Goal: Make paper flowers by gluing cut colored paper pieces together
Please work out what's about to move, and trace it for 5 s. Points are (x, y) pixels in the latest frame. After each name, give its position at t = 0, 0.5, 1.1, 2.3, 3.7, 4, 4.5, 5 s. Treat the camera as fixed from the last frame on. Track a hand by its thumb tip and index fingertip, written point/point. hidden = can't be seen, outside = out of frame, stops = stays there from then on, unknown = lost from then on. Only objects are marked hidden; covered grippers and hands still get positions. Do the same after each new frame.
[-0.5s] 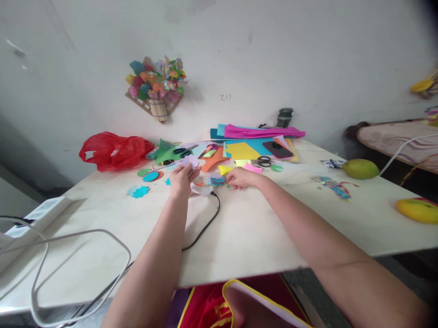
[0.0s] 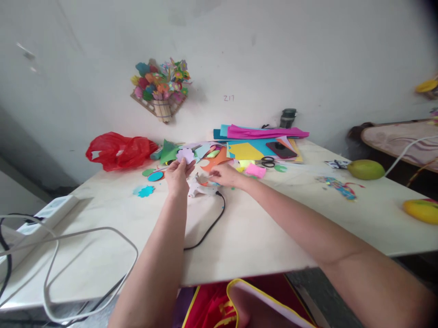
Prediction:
lilac paper flower: (185, 156) (180, 141) (201, 164) (205, 170) stops
white hot glue gun: (203, 188) (196, 163) (234, 148) (226, 165) stops
left hand: (187, 156)/(184, 160) (178, 142)/(177, 147) (201, 164)/(198, 166) (206, 173)/(205, 172) stops
right hand: (209, 180)/(210, 177) (202, 173)/(201, 164) (228, 157)/(231, 159) (221, 173)/(225, 176) (221, 175)/(228, 179) stops

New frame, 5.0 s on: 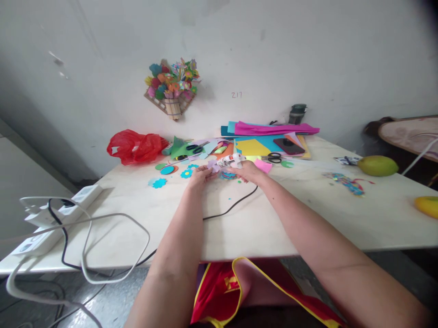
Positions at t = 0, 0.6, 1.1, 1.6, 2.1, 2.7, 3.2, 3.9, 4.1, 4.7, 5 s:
lilac paper flower: (213, 166) (213, 166) (213, 166) (213, 166) (213, 166) (197, 155) (202, 148) (217, 156) (218, 156) (219, 156) (222, 157)
white hot glue gun: (232, 160) (232, 161) (233, 161) (232, 161) (232, 161) (229, 160) (207, 178) (221, 180) stops
left hand: (214, 169)/(212, 168) (213, 168)/(212, 168) (213, 168)/(212, 167) (212, 168)/(213, 168) (211, 168)/(213, 167) (196, 156)/(196, 157) (200, 151)/(198, 154) (216, 157)/(213, 160) (216, 157)/(213, 160) (217, 157)/(214, 160) (221, 157)/(219, 160)
right hand: (227, 170)/(232, 172) (226, 171)/(233, 173) (226, 171)/(232, 173) (228, 170)/(232, 172) (227, 170)/(232, 172) (227, 170)/(226, 165) (213, 184)/(208, 177) (239, 181)/(238, 180) (240, 181)/(238, 181) (241, 180)/(239, 180) (231, 168)/(238, 166)

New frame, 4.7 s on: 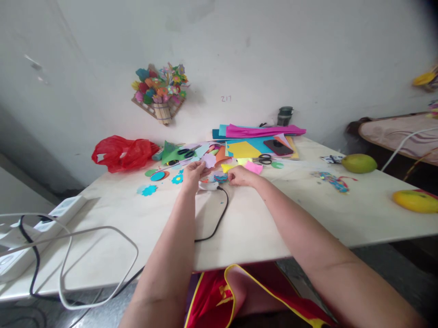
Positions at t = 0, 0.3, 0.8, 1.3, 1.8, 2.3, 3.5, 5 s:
lilac paper flower: (209, 160) (213, 161) (216, 162) (217, 163) (220, 165) stops
left hand: (208, 161)/(205, 165) (212, 161)/(209, 165) (215, 163)/(213, 166) (217, 163)/(214, 167) (221, 167)/(218, 169) stops
right hand: (232, 184)/(231, 183) (222, 172)/(228, 169) (221, 171)/(226, 165) (221, 163)/(225, 166) (222, 160)/(224, 162) (220, 162)/(221, 163) (220, 162)/(223, 163) (220, 163)/(223, 167)

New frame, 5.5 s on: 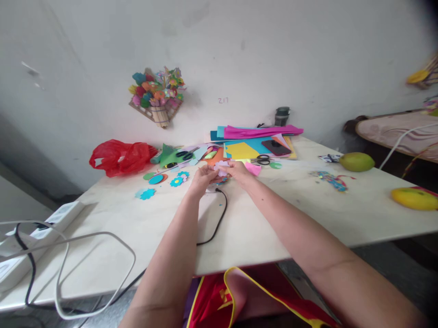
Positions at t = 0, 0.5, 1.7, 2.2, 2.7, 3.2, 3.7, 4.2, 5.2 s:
left hand: (222, 170)/(216, 170) (220, 170)/(213, 170) (217, 165)/(212, 172) stops

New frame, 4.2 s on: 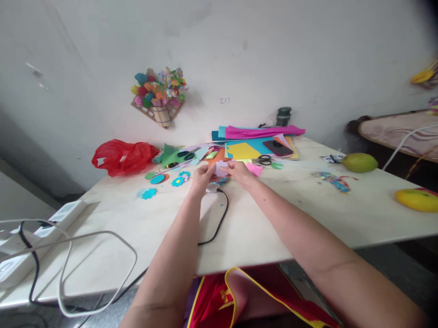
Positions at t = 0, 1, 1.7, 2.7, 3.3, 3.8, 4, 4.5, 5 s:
right hand: (218, 167)/(223, 171) (219, 166)/(222, 172) (218, 167)/(221, 171) (219, 164)/(222, 170) (220, 167)/(221, 169) (221, 162)/(221, 168) (220, 165)/(224, 169) (224, 158)/(222, 168) (219, 167)/(222, 169)

